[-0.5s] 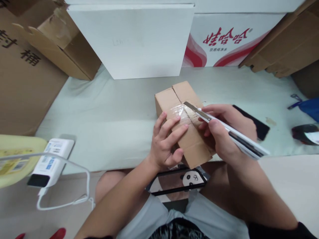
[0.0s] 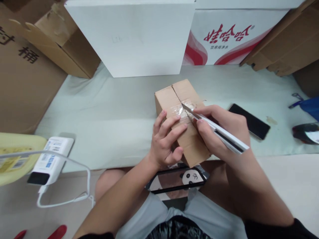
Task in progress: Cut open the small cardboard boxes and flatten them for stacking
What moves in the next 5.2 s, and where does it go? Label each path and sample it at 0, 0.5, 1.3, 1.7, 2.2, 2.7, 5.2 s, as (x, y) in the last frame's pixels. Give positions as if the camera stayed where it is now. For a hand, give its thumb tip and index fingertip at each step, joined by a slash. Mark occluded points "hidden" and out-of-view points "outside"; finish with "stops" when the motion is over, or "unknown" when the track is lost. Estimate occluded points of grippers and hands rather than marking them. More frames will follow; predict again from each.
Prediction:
small taped brown cardboard box: (182, 121) (182, 120) (160, 93) (167, 93) (175, 92) (174, 92) (173, 137)
white utility knife: (217, 129) (229, 138) (204, 109) hidden hidden hidden hidden
left hand: (182, 150)/(189, 126) (182, 151)/(189, 126) (129, 113)/(136, 102) (137, 115)/(142, 103) (146, 113)/(144, 103) (159, 116)/(148, 104) unknown
right hand: (199, 121)/(191, 117) (203, 127)/(196, 132) (201, 113)/(200, 103) (187, 118)/(182, 113) (188, 114)/(187, 105) (182, 117)/(197, 101) (194, 120)/(195, 97)

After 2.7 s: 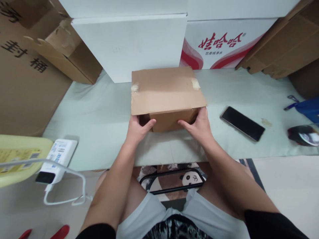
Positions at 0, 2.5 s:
small taped brown cardboard box: (167, 98) (166, 140)
right hand: (178, 120)/(193, 105) (188, 123)/(190, 101)

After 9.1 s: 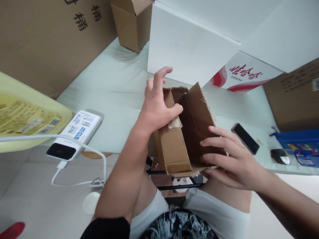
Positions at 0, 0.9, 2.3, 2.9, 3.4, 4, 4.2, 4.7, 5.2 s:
white utility knife: (208, 121) (208, 121) hidden hidden hidden (230, 133) (266, 129) (225, 129) (221, 126)
small brown cardboard box with notched flaps: (185, 131) (181, 131) (208, 113) (198, 121) (202, 119) (201, 119) (201, 118) (198, 118) (198, 118)
left hand: (179, 105)/(173, 71) (167, 100)/(174, 99) (185, 113)/(179, 138) (196, 121)/(205, 114) (195, 119)/(205, 114) (194, 119)/(203, 113) (196, 120)/(204, 114) (197, 122)/(204, 113) (198, 122)/(204, 114)
right hand: (205, 166)/(202, 160) (203, 161)/(201, 139) (239, 142)/(227, 121) (211, 144)/(202, 137) unknown

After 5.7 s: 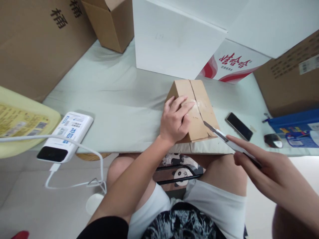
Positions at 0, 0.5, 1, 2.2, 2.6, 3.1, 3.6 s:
white utility knife: (230, 143) (219, 125) (205, 108) hidden hidden hidden hidden
small brown cardboard box with notched flaps: (192, 111) (184, 93) (175, 89) (196, 92) (194, 90) (192, 90) (191, 89)
left hand: (187, 113)/(194, 105) (173, 99)/(175, 90) (149, 85)/(153, 91) (176, 103)/(172, 94) (171, 93)/(173, 93) (170, 96)/(168, 99) (166, 91)/(155, 97)
right hand: (235, 156)/(223, 139) (219, 134)/(215, 123) (197, 118)/(192, 113) (200, 113)/(211, 107) (201, 112)/(209, 106) (205, 111)/(210, 105) (214, 104)/(205, 102)

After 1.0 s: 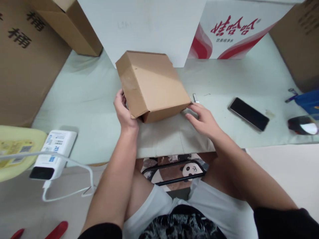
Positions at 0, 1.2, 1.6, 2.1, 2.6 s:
small brown cardboard box with notched flaps: (152, 86) (179, 84) (175, 83) (173, 84) (171, 83)
left hand: (114, 90)/(128, 94) (148, 106)/(149, 93) (137, 96)/(148, 93) (139, 99)/(146, 100) (136, 93)/(132, 100)
right hand: (186, 115)/(182, 109) (191, 108)/(205, 97) (191, 107)/(202, 97) (196, 106)/(202, 96) (204, 96)/(197, 93)

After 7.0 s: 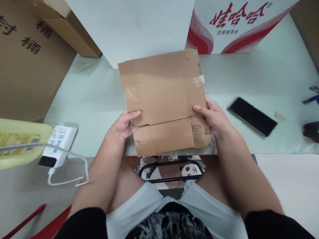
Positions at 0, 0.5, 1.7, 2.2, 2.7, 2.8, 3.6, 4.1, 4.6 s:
small brown cardboard box with notched flaps: (164, 103) (165, 98) hidden outside (308, 16) stops
small brown cardboard box with notched flaps: (71, 29) (71, 29) (71, 29) (71, 29) (71, 29) (71, 29) (71, 29) (66, 46) (120, 92)
left hand: (142, 112)/(145, 108) (140, 110)/(140, 104) (146, 105)/(150, 106) (148, 107)/(153, 111) (150, 104)/(153, 109) (148, 104)/(152, 109) (108, 109)/(105, 104) (101, 105)/(94, 101) (47, 96)/(55, 100)
right hand: (191, 107)/(190, 99) (204, 98)/(191, 104) unknown

